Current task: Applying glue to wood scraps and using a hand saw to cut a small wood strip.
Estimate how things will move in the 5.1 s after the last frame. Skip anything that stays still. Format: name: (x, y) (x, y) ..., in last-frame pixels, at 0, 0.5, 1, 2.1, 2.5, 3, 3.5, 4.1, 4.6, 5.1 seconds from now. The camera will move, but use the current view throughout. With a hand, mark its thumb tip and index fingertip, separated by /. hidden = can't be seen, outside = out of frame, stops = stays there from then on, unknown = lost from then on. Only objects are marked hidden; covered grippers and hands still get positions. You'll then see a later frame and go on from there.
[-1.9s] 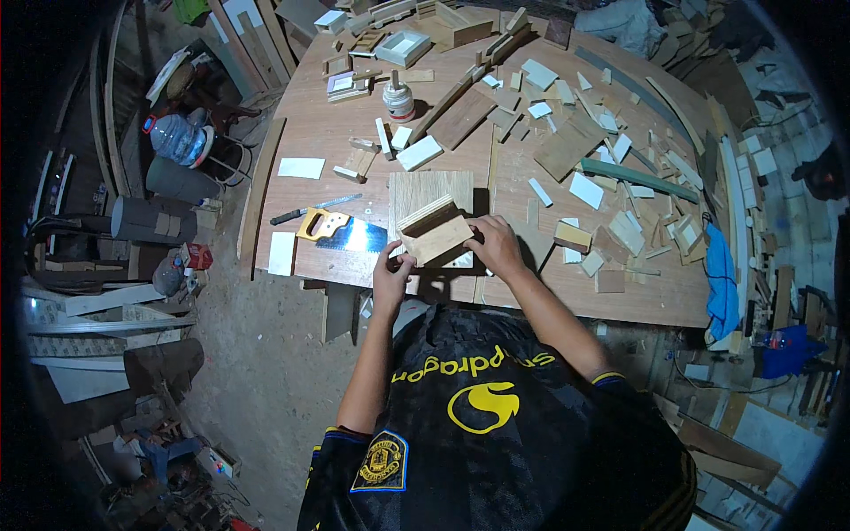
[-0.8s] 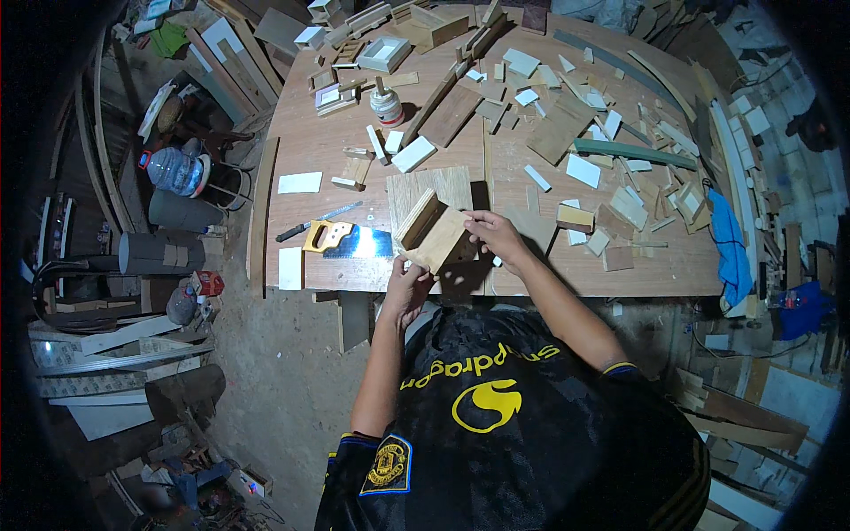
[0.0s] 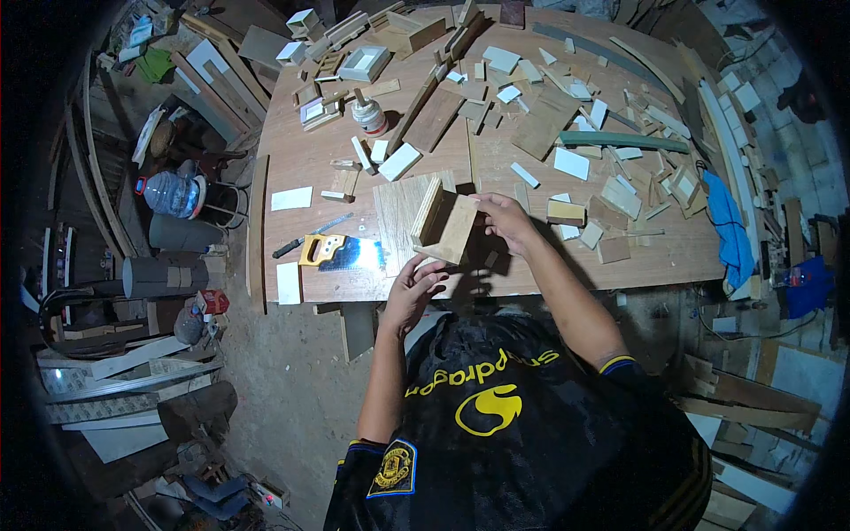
small L-shaped plywood assembly: (444, 223) (439, 231) (433, 227) (425, 226) stops
left hand: (432, 276)/(428, 255) (404, 260)/(409, 249) (391, 252)/(401, 246) (396, 274)/(398, 281) (407, 272)/(406, 274) (459, 266)/(459, 274) (552, 306)/(550, 302) (573, 300)/(564, 301) (593, 245)/(594, 247) (558, 209)/(560, 213)
right hand: (475, 205)/(468, 201) (474, 227)/(471, 220) (471, 237)/(475, 230) (473, 258)/(478, 255) (456, 254)/(462, 257) (498, 270)/(506, 277) (566, 309)/(571, 309) (589, 314)/(590, 310) (597, 288)/(599, 281) (638, 217)/(640, 207)

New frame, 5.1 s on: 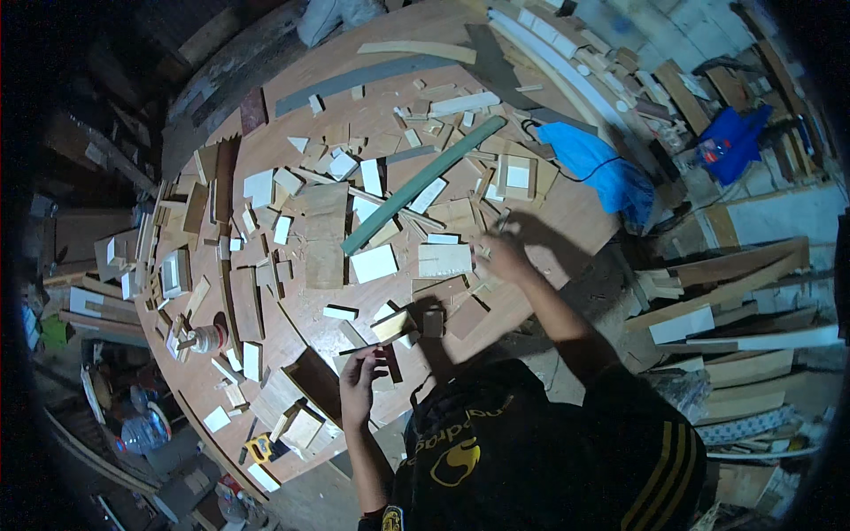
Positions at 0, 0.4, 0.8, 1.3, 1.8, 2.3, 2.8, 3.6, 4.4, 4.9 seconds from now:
small pale wood strip: hidden hidden hidden hidden (486, 145) (444, 217) (395, 344) (343, 489) (356, 504) (362, 497)
left hand: (371, 357)/(378, 351) (372, 367)/(379, 361) (368, 361)/(374, 356) (378, 346)/(384, 342) (380, 367)/(386, 361) (390, 356)/(395, 349) (391, 373)/(382, 351) (339, 491)/(333, 481) (343, 514)/(349, 511) (350, 508)/(360, 506)
right hand: (476, 256)/(473, 242) (450, 166)/(434, 157) (445, 144)/(435, 140) (460, 176)/(470, 162) (473, 165)/(475, 153) (471, 236)/(450, 227) (429, 360)/(404, 353) (377, 495)/(359, 482) (364, 494)/(367, 488) (372, 490)/(372, 480)

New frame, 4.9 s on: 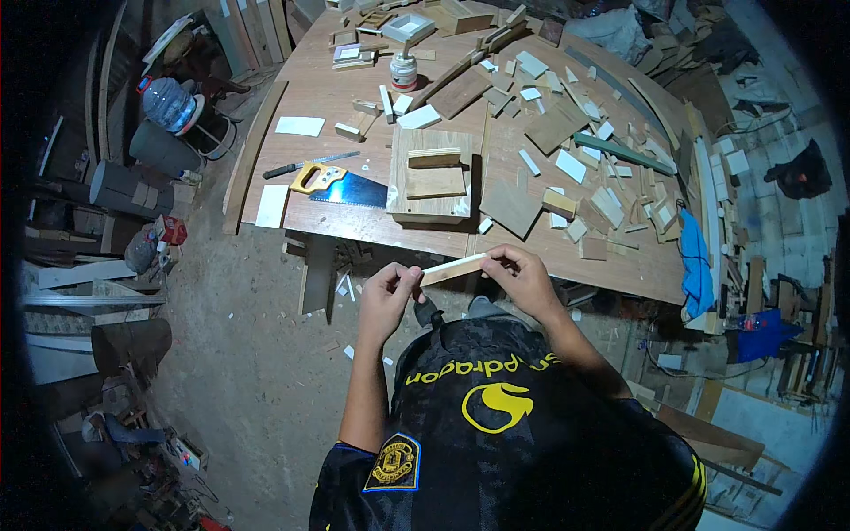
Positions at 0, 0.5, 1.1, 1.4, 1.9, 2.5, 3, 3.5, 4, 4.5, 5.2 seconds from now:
small pale wood strip: (450, 269) (467, 283) (509, 273) (523, 277) (503, 280) (413, 310) (276, 348) (245, 333) (230, 296) (224, 277) (224, 211)
white rectangular panel: (271, 206) (271, 206) (271, 206) (271, 206) (271, 206) (271, 206) (271, 206) (271, 203) (271, 203) (290, 142) (287, 134)
left hand: (416, 270)/(418, 283) (478, 293)/(466, 281) (501, 268)/(509, 266) (516, 261)/(528, 263) (503, 285)/(499, 273) (421, 317)/(413, 299) (281, 349)/(278, 337) (247, 333)/(247, 324) (232, 296)/(233, 292) (224, 278)/(226, 274) (225, 211)/(226, 212)
right hand: (483, 264)/(482, 261) (482, 281)/(480, 281) (527, 267)/(514, 256) (541, 268)/(529, 254) (521, 275)/(510, 265) (433, 302)/(421, 291) (303, 330)/(297, 315) (289, 252)/(292, 226) (286, 235)/(285, 202) (289, 165)/(299, 133) (265, 223)/(269, 205)

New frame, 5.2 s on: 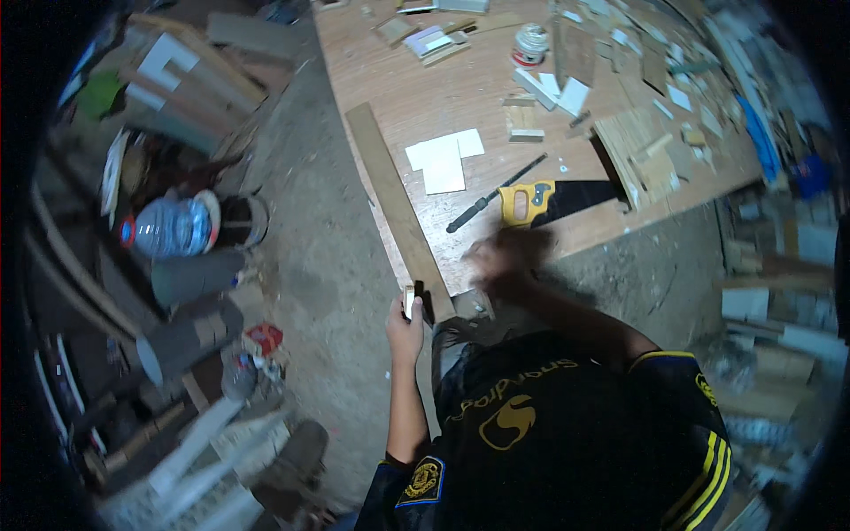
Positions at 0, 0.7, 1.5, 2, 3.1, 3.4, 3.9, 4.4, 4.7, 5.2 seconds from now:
small pale wood strip: (409, 303) (326, 325) (319, 365) (321, 350) (309, 204) (379, 218) (466, 281) (486, 276) (489, 278) (500, 276)
hand saw with yellow handle: (552, 200) (552, 200) (552, 200) (552, 200) (514, 222) (502, 265) (511, 417) (508, 422) (514, 404) (542, 352)
long flat brown plank: (397, 207) (398, 203) (380, 175) (375, 127) stops
left hand: (416, 301)/(409, 301) (332, 321)/(333, 317) (329, 361)/(329, 356) (328, 349)/(330, 347) (315, 208)/(316, 202) (377, 226)/(386, 215) (463, 286)/(473, 281) (488, 274)/(499, 272) (509, 269)/(517, 266) (514, 270)/(527, 263)
right hand: (470, 283)/(465, 261) (445, 310)/(449, 283) (422, 272)/(410, 256) (409, 212)/(400, 199) (468, 242)/(487, 241) (464, 291)/(474, 296) (471, 405)/(493, 408) (470, 409)/(488, 410) (467, 397)/(490, 401) (471, 354)/(499, 357)

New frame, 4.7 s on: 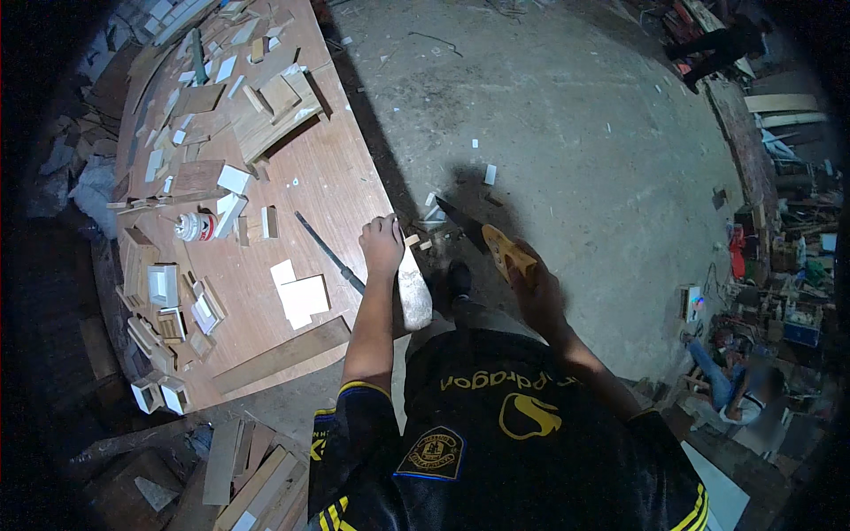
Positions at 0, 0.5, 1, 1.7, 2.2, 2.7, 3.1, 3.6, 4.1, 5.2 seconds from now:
small pale wood strip: (408, 242) (405, 231) (403, 220) hidden hidden hidden hidden hidden hidden (410, 251)
hand saw with yellow handle: (487, 239) (428, 230) (414, 231) (406, 233) (407, 231) (417, 238) (427, 256) (428, 263) (442, 241) (419, 241)
right hand: (513, 269)/(519, 241) (463, 270)/(466, 240) (447, 289)/(448, 256) (418, 311)/(415, 277) (423, 307)/(418, 275) (422, 311)/(421, 280) (437, 338)/(434, 310) (445, 351)/(440, 320) (466, 327)/(466, 294) (442, 311)/(438, 289)

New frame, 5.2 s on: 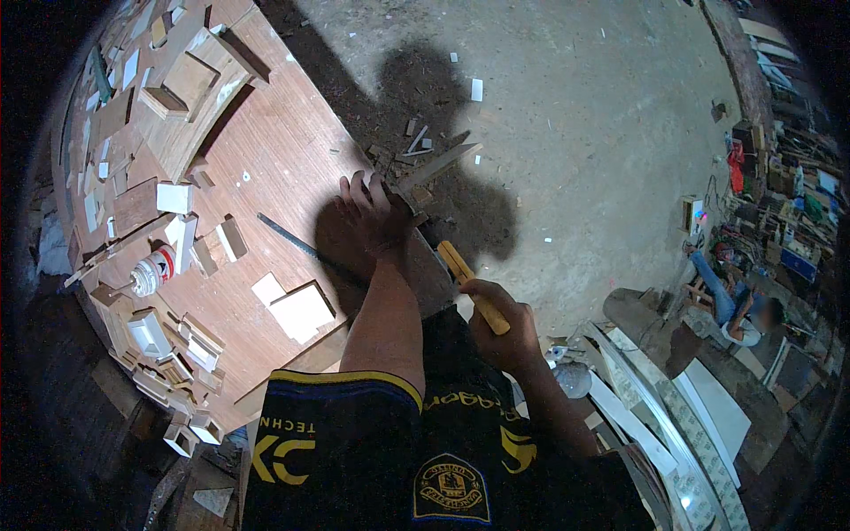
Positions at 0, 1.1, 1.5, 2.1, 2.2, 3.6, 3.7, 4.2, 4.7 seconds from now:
hand saw with yellow handle: (446, 252) (480, 309) (479, 307) (471, 273) (468, 270) (430, 223) (419, 217) (427, 238) (462, 274)
left hand: (387, 187)/(378, 177) (385, 182)/(373, 174) (393, 181)/(378, 178) (398, 182)/(385, 177) (395, 182)/(383, 177) (412, 186)/(387, 178) (403, 186)/(383, 181) (395, 191)/(383, 188) (401, 179)/(386, 174)
right hand: (478, 312)/(469, 288) (501, 374)/(496, 349) (509, 393)/(502, 355) (507, 360)/(497, 330) (509, 358)/(497, 324) (455, 273)/(451, 251) (440, 268)/(434, 245) (451, 307)/(444, 282) (486, 350)/(482, 307)

